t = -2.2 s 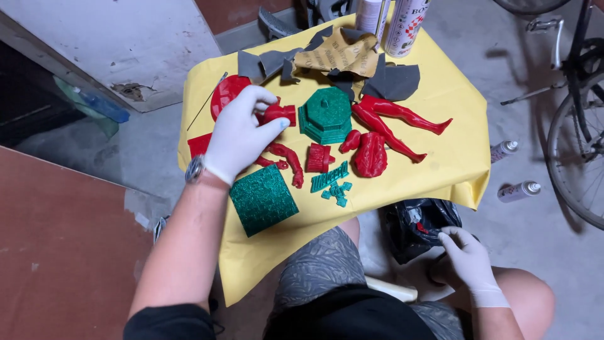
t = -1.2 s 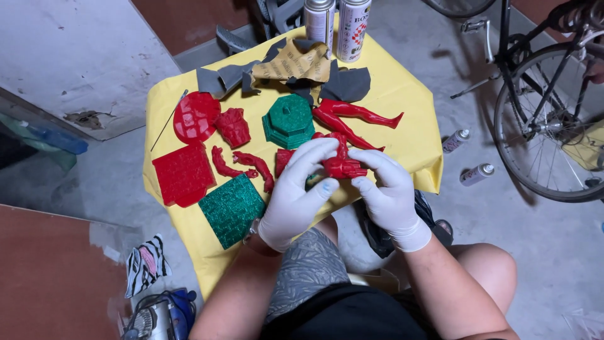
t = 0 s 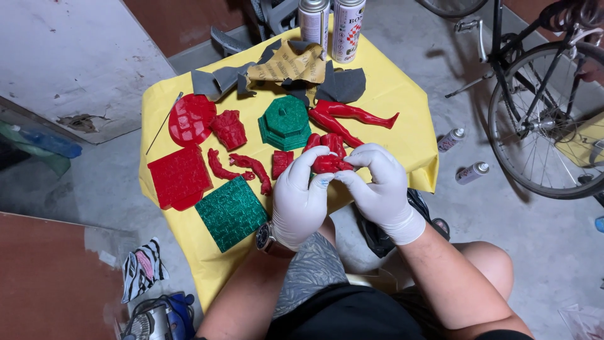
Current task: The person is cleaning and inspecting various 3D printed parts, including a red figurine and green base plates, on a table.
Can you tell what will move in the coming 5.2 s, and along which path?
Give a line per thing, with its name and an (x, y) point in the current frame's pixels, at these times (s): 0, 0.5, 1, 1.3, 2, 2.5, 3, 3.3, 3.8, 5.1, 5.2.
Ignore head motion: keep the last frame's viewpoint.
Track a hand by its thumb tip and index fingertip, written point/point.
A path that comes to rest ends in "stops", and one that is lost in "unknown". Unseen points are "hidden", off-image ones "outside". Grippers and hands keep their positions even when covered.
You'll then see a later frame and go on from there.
small red figurine torso piece: (330, 164) (330, 158) (332, 150) (334, 148) (330, 139) (343, 149) (339, 155) (343, 165) (340, 155) (329, 156) (323, 157)
red plastic support scrap: hidden hidden hidden hidden (343, 166) (374, 166) (360, 174) (361, 188) hidden (449, 146) (472, 169)
left hand: (330, 172)/(323, 145) (328, 164)/(323, 140) (327, 154)/(324, 135) (327, 150)/(326, 132) (323, 138)/(326, 122) (349, 153)/(342, 125) (340, 162)/(342, 135) (344, 170)/(350, 145) (346, 169)/(337, 131) (337, 166)/(329, 136) (326, 167)/(316, 139)
right hand: (336, 169)/(346, 161) (337, 167)/(349, 158) (338, 157)/(350, 151) (341, 157)/(356, 152) (335, 170)/(345, 168) (355, 159)/(375, 155) (365, 163)/(369, 131) (361, 161)/(355, 153) (360, 152)/(356, 147) (444, 151)/(441, 147) (465, 173)/(462, 176)

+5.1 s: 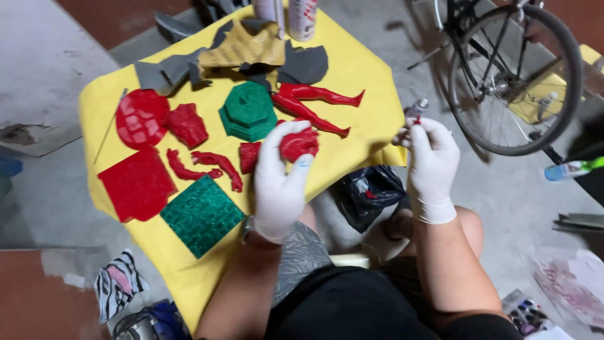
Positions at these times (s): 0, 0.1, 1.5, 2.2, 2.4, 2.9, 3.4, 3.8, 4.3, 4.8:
small red figurine torso piece: (298, 144) (292, 146) (307, 165) (282, 177) (275, 202) (346, 196) (356, 197) (358, 206) (352, 209) (328, 189)
red plastic support scrap: (417, 120) (439, 140) hidden hidden hidden hidden hidden hidden hidden hidden
red plastic support scrap: hidden hidden hidden (377, 147) (472, 115) hidden hidden hidden hidden hidden
left hand: (308, 153)/(296, 123) (297, 156)/(283, 127) (318, 175)/(302, 139) (274, 181)/(285, 164) (272, 204)/(277, 186) (346, 202)/(343, 180) (344, 195)/(357, 188) (342, 202)/(357, 194) (359, 210)/(351, 186) (311, 180)/(336, 179)
right hand: (412, 125)/(409, 122) (434, 144)/(431, 147) (328, 179)/(325, 138) (374, 147)/(375, 142) (464, 119)/(460, 113) (384, 175)/(393, 170) (375, 205)/(367, 176) (355, 223)/(353, 189) (361, 218)/(352, 190) (337, 222)/(343, 185)

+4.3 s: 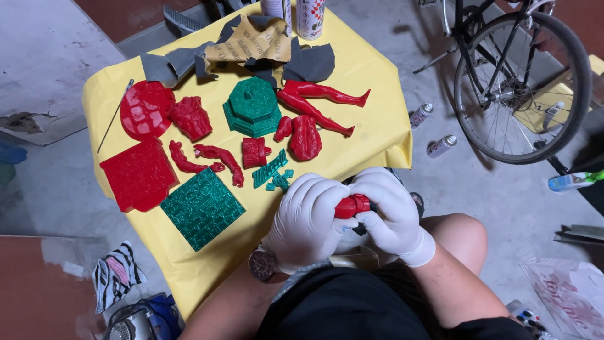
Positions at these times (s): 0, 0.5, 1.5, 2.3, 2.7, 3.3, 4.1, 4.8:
small red figurine torso piece: (351, 206) (328, 186) (330, 186) (338, 187) (295, 186) (110, 217) (86, 207) (226, 169)
thin metal pick tool: (115, 116) (115, 116) (115, 116) (115, 116) (115, 116) (103, 139) hidden hidden
left hand: (358, 207)/(351, 183) (312, 175)/(337, 176) (329, 180)/(331, 187) (344, 191)/(337, 196) (300, 189)/(300, 188) (94, 224)/(116, 205) (73, 208)/(92, 191) (239, 175)/(234, 149)
right hand: (360, 216)/(352, 188) (336, 218)/(343, 181) (346, 179)/(329, 165) (355, 178)/(343, 171) (318, 177)/(297, 164) (118, 125)/(112, 127) (75, 110)/(52, 115) (249, 182)/(246, 173)

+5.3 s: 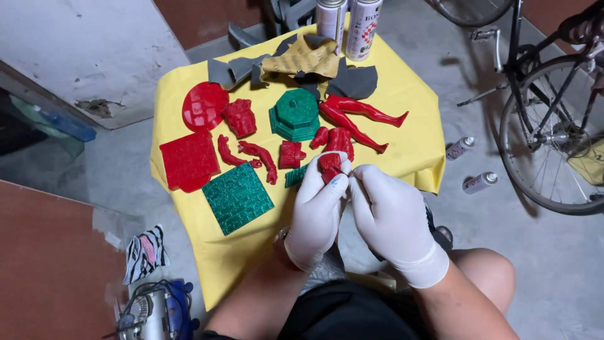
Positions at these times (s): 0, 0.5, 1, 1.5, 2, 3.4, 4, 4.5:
small red figurine torso piece: (329, 167) (339, 178) (344, 195) (359, 203) (369, 203) (364, 201) (366, 210) (368, 218)
thin metal pick tool: (355, 177) (364, 189) (365, 207) (384, 212) (386, 205) (380, 207) (382, 210) hidden
left hand: (348, 173)/(342, 149) (358, 183)/(351, 162) (358, 205)/(357, 182) (366, 208)/(368, 186) (369, 214)/(374, 197) (378, 210)/(367, 192) (373, 223)/(367, 205) (377, 226)/(366, 217)
right hand: (355, 183)/(357, 182) (365, 195)/(361, 202) (361, 209)/(362, 215) (394, 216)/(401, 218) (391, 206)/(389, 211) (384, 207)/(387, 211) (383, 210)/(385, 218) (383, 214)/(393, 220)

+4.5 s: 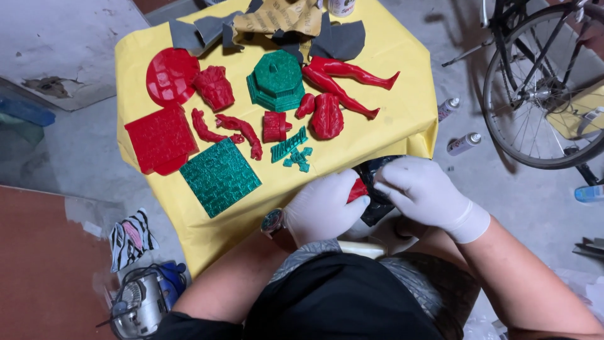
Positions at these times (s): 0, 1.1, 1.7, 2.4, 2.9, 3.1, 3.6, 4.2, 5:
small red figurine torso piece: (358, 190) (368, 205) (371, 206) (367, 200) (367, 197) (367, 197) (367, 191) (374, 195) (373, 190)
thin metal pick tool: hidden (377, 196) (388, 187) (401, 177) (390, 187) (388, 187) (390, 187) (391, 185) (401, 188)
left hand: (368, 197)/(356, 188) (387, 213)/(377, 210) (385, 217)/(380, 214) (374, 193)/(381, 194) (369, 184)/(381, 198) (371, 182)/(384, 197) (366, 181)/(376, 183) (374, 193)/(382, 187) (368, 184)/(383, 177)
right hand: (374, 183)/(384, 189) (381, 198)/(378, 202) (380, 200)/(377, 200) (405, 176)/(400, 175) (388, 189)/(378, 178) (393, 185)/(380, 178) (391, 190)/(389, 192) (394, 185)/(393, 191) (404, 191)/(403, 187)

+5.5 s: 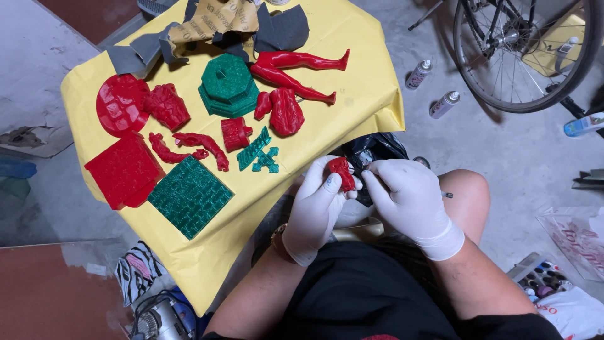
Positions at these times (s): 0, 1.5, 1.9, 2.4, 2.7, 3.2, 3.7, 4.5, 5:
small red figurine torso piece: (341, 174) (338, 167) (342, 164) (350, 166) (354, 166) (354, 162) (350, 159) (357, 163) (355, 171)
thin metal pick tool: (364, 170) (350, 166) (354, 162) (362, 164) (364, 164) (366, 161) (364, 157) (420, 180) (415, 185)
left hand: (339, 173)/(342, 157) (337, 170)/(336, 163) (343, 165)/(336, 155) (352, 170)/(346, 155) (354, 169)/(351, 161) (352, 163)/(350, 153) (348, 160)/(345, 147) (348, 159)/(363, 143) (368, 181)/(366, 156)
right hand: (366, 175)/(367, 173) (355, 170)/(359, 175) (357, 163)/(358, 172) (363, 166)/(367, 177) (366, 168)/(367, 169) (365, 169)/(377, 174) (366, 163)/(377, 168) (375, 167)/(385, 168) (374, 180)/(383, 181)

